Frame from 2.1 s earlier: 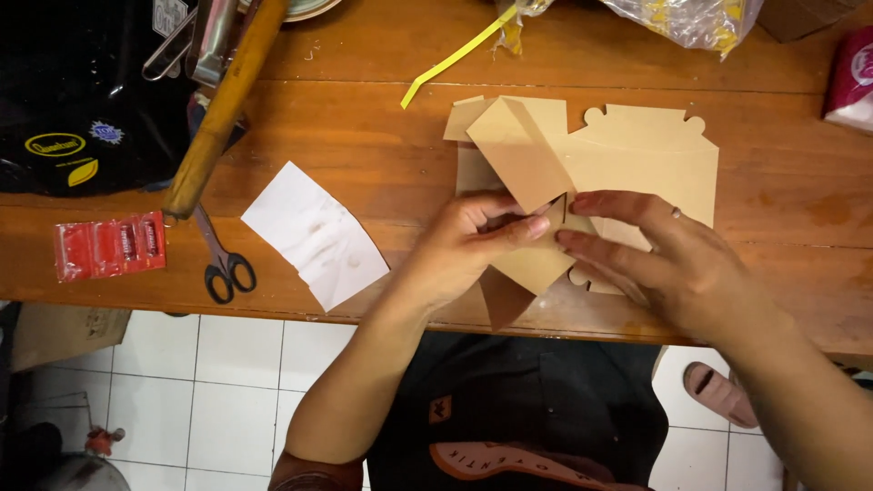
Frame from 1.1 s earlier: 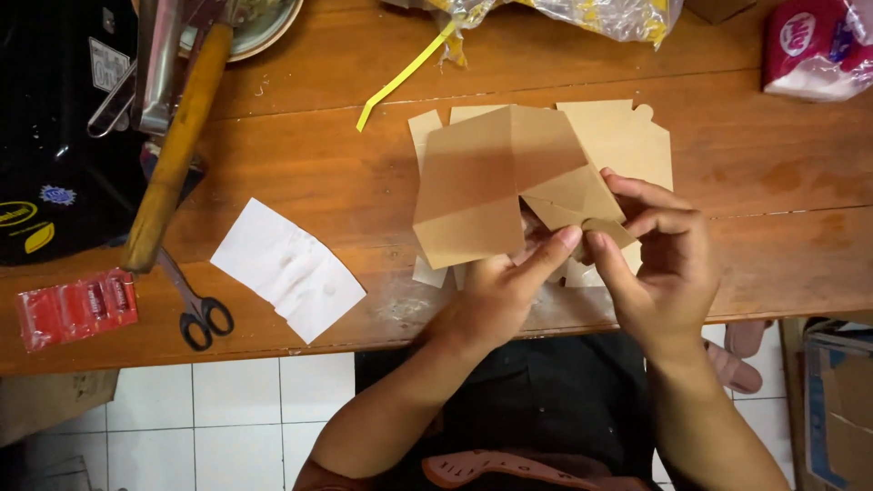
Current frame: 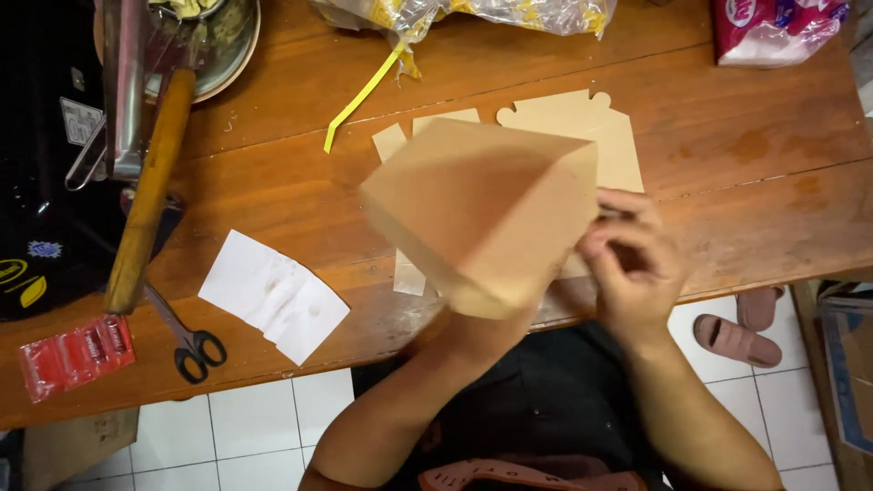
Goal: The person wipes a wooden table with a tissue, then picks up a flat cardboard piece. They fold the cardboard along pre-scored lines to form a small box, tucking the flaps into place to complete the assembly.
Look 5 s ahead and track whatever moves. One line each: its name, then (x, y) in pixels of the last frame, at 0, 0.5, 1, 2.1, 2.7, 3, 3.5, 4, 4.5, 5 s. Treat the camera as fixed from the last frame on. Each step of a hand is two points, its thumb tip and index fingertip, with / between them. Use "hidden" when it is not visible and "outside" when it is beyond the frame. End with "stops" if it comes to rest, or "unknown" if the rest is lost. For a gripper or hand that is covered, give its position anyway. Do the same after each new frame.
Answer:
brown folding cardboard box: (491, 209) (528, 174) (537, 186) (491, 219) (501, 221) (505, 208) (499, 217) (487, 248) (491, 234) (514, 213)
left hand: (553, 216)/(539, 209) (570, 236)/(570, 225) (587, 265)/(558, 219) (572, 240)/(560, 226) (588, 244)/(575, 231) (582, 234)/(578, 227) (580, 241)/(564, 231) (569, 256)/(559, 243) (572, 239)/(566, 219) (591, 232)/(589, 216)
right hand: (580, 238)/(589, 232) (592, 224)/(628, 188) (594, 256)/(649, 220) (573, 236)/(584, 227) (592, 229)/(604, 218) (594, 229)/(603, 223) (583, 247)/(595, 234) (580, 249)/(592, 239) (593, 236)/(598, 230) (606, 222)/(610, 217)

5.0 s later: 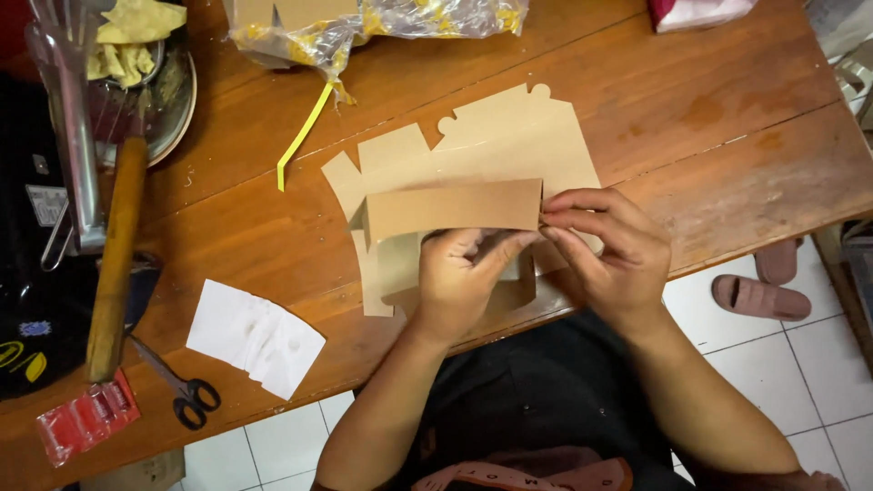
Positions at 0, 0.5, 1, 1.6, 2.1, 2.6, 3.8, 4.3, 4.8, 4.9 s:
brown folding cardboard box: (453, 229) (478, 174) (534, 221) (473, 199) (482, 191) (503, 193) (511, 197) (523, 192) stops
left hand: (532, 236)/(529, 220) (532, 238)/(544, 200) (476, 226)/(405, 160) (408, 227)/(384, 204) (439, 254)/(436, 236) (450, 260)/(453, 249) (453, 256)/(454, 247) (479, 251)/(468, 243) (495, 248)/(447, 201) (482, 245)/(462, 212)
right hand: (543, 225)/(546, 219) (548, 200)/(566, 192) (627, 133)/(642, 137) (554, 152)/(572, 162) (488, 227)/(506, 215) (502, 249)/(515, 233) (498, 251)/(511, 243) (504, 235)/(508, 229) (478, 250)/(490, 240) (479, 245)/(486, 236)

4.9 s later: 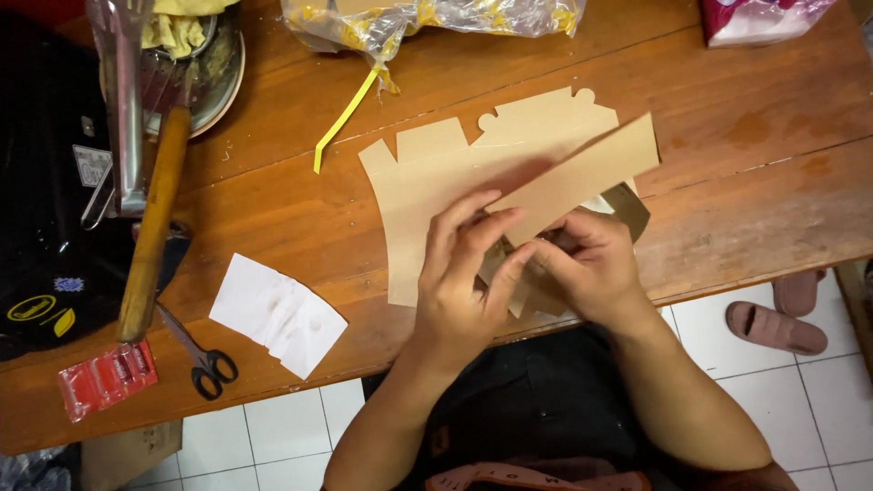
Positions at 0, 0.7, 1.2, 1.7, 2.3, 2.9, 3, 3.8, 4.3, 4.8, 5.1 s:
brown folding cardboard box: (567, 198) (523, 220) (466, 204) (510, 209) (506, 218) (494, 219) (494, 218) (504, 176) (502, 164) (484, 157) (477, 154)
left hand: (530, 242)/(515, 206) (431, 225)/(405, 183) (404, 202)/(334, 150) (523, 250)/(533, 228) (507, 216)/(505, 225) (491, 217)/(485, 229) (497, 224)/(497, 231) (481, 184)/(483, 157) (509, 224)/(508, 217) (498, 227)/(499, 195) (518, 225)/(510, 199)
right hand: (517, 243)/(524, 235) (473, 264)/(469, 237) (502, 281)/(491, 276) (574, 264)/(572, 244) (532, 260)/(538, 243) (533, 251)/(523, 228) (540, 247)/(528, 232) (524, 254)/(521, 219) (526, 225)/(535, 215) (528, 205)/(541, 204) (528, 208)/(541, 202)

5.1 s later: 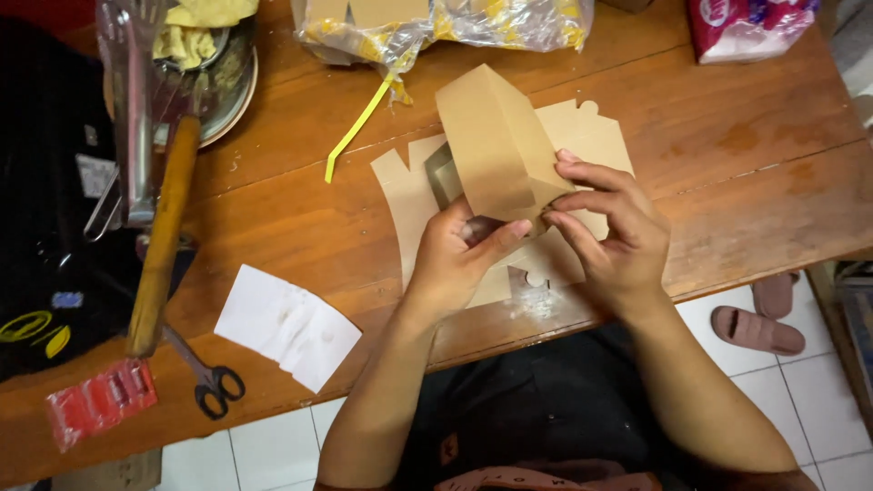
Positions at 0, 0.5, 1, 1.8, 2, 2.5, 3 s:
brown folding cardboard box: (496, 161) (543, 198) (571, 237) (551, 250) (552, 251) (548, 253) (537, 252)
left hand: (537, 228)/(526, 204) (563, 261)/(551, 264) (522, 256)/(529, 292) (478, 215)/(459, 170) (455, 225)/(444, 179) (476, 226)/(473, 196) (472, 206)/(467, 187)
right hand: (547, 211)/(559, 205) (621, 266)/(634, 232) (644, 239)/(701, 215) (637, 247)/(626, 259) (655, 239)/(647, 218) (590, 202)/(584, 179) (575, 193)/(589, 177)

